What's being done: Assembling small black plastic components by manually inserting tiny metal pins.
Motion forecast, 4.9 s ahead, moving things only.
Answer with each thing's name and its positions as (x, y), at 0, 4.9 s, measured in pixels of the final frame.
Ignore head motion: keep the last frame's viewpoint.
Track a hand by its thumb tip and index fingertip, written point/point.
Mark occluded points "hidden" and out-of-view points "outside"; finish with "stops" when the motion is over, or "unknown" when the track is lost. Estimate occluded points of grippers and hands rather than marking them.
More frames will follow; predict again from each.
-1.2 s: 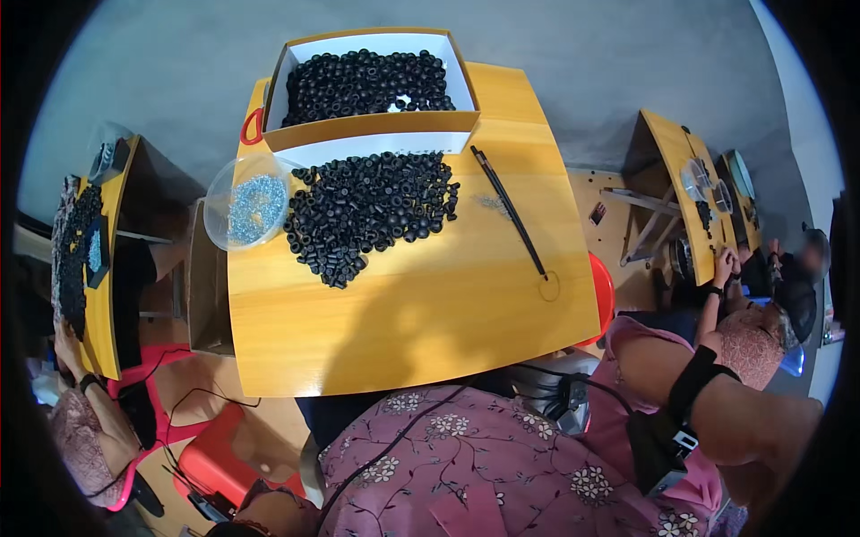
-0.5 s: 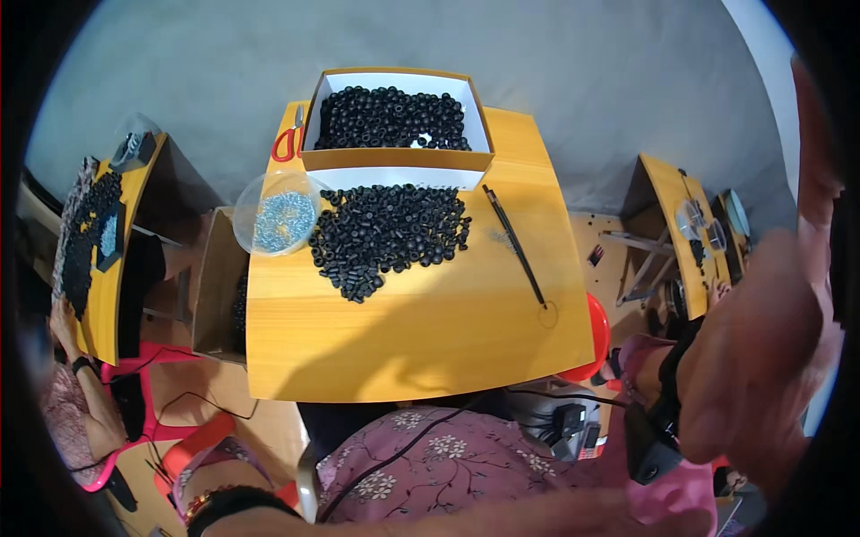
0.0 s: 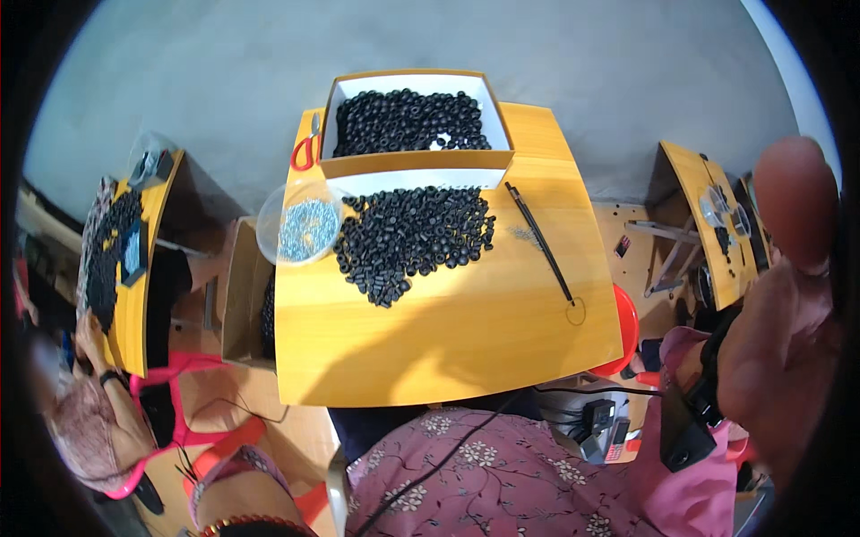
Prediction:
left hand: outside/(497, 397) (360, 330)/(361, 318)
right hand: (780, 389)/(792, 282) (542, 241)/(539, 230)

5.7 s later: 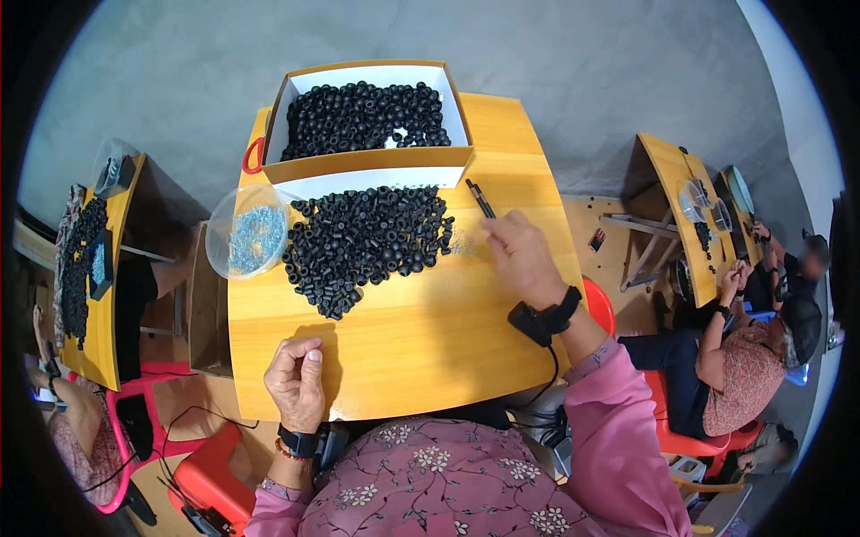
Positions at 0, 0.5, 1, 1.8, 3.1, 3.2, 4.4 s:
round black plastic shell: hidden hidden hidden hidden (360, 322) (357, 327) (327, 362)
left hand: (317, 350)/(318, 345) (314, 350)/(316, 347) (314, 348)/(316, 348) (316, 349)/(313, 339) (363, 327)/(352, 313) (365, 334)/(352, 322) (323, 367)/(323, 350)
right hand: (496, 243)/(487, 229) (499, 261)/(491, 246) (509, 252)/(500, 239) (479, 341)/(470, 325) (482, 358)/(471, 338) (482, 357)/(471, 337) (501, 258)/(496, 248)

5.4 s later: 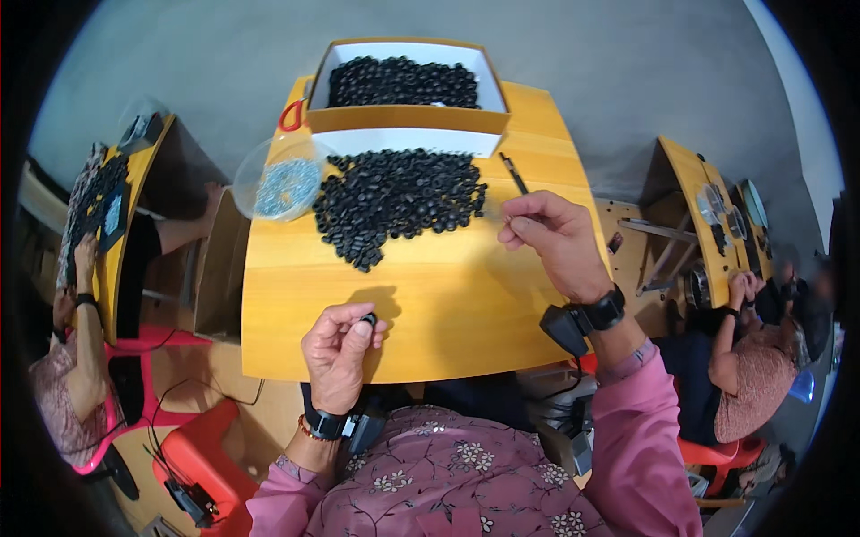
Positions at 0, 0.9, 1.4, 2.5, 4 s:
right hand: (516, 221)/(511, 211) (388, 327)/(368, 316) (394, 336)/(368, 323) (406, 256)/(400, 242) (396, 304)/(384, 294)

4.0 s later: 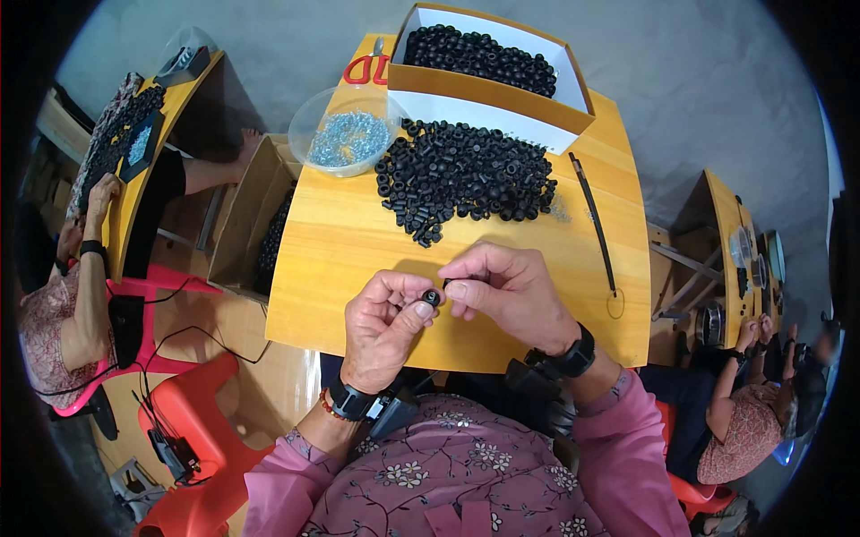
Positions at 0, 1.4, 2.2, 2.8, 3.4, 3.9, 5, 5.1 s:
small black plastic insert: (447, 283) (435, 291) (433, 293) hidden hidden hidden hidden hidden
left hand: (430, 304)/(423, 288) (429, 302)/(420, 291) (430, 300)/(424, 294) (429, 303)/(423, 298) (423, 300)/(416, 288) (425, 304)/(404, 290) (428, 301)/(426, 300) (430, 302)/(427, 302)
right hand: (455, 287)/(443, 275) (444, 295)/(435, 283) (446, 296)/(430, 289) (444, 301)/(434, 292) (427, 320)/(426, 289) (423, 315)/(432, 296) (430, 309)/(440, 291) (433, 312)/(441, 293)

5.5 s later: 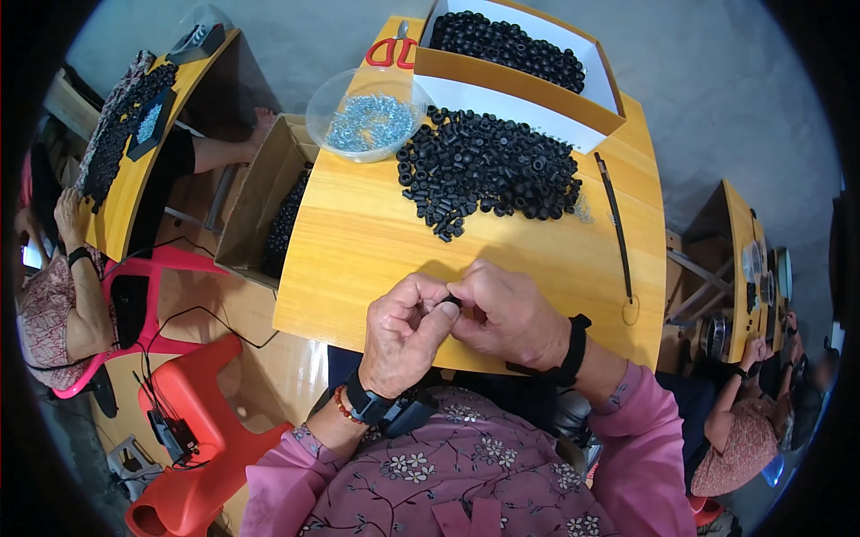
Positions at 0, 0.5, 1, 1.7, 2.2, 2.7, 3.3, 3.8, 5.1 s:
left hand: (453, 304)/(447, 303) (446, 299)/(447, 291) (459, 308)/(446, 294) (460, 312)/(445, 296) (452, 308)/(443, 292) (447, 300)/(443, 287) (442, 296)/(445, 284) (446, 297)/(446, 286) (450, 304)/(442, 291)
right hand: (449, 319)/(460, 299) (459, 316)/(449, 288) (466, 296)/(464, 292) (470, 302)/(465, 295) (469, 296)/(464, 291) (470, 290)/(458, 280) (470, 284)/(463, 272) (472, 287)/(469, 274) (468, 301)/(457, 294)

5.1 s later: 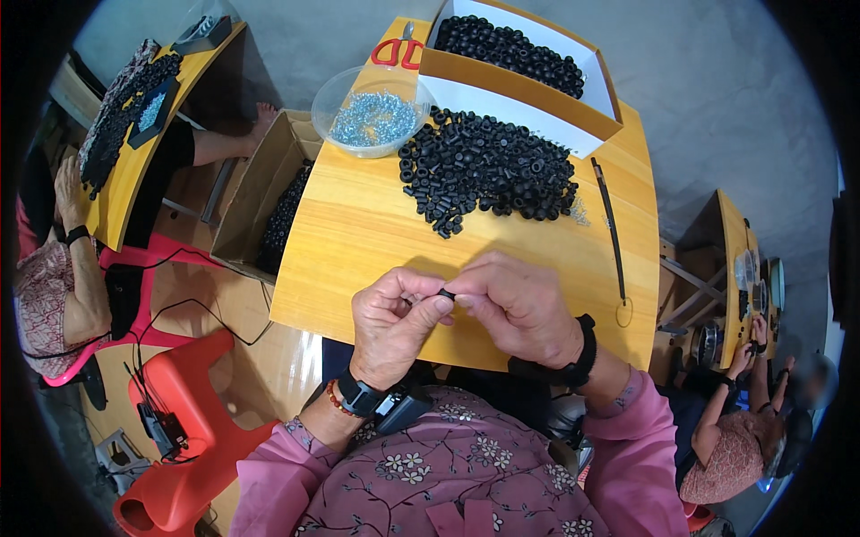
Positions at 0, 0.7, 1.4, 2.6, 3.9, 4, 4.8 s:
left hand: (448, 300)/(440, 287) (444, 298)/(437, 285) (440, 297)/(435, 284) (445, 293)/(439, 286) (429, 284)/(431, 277) (429, 285)/(431, 276) (440, 293)/(441, 287)

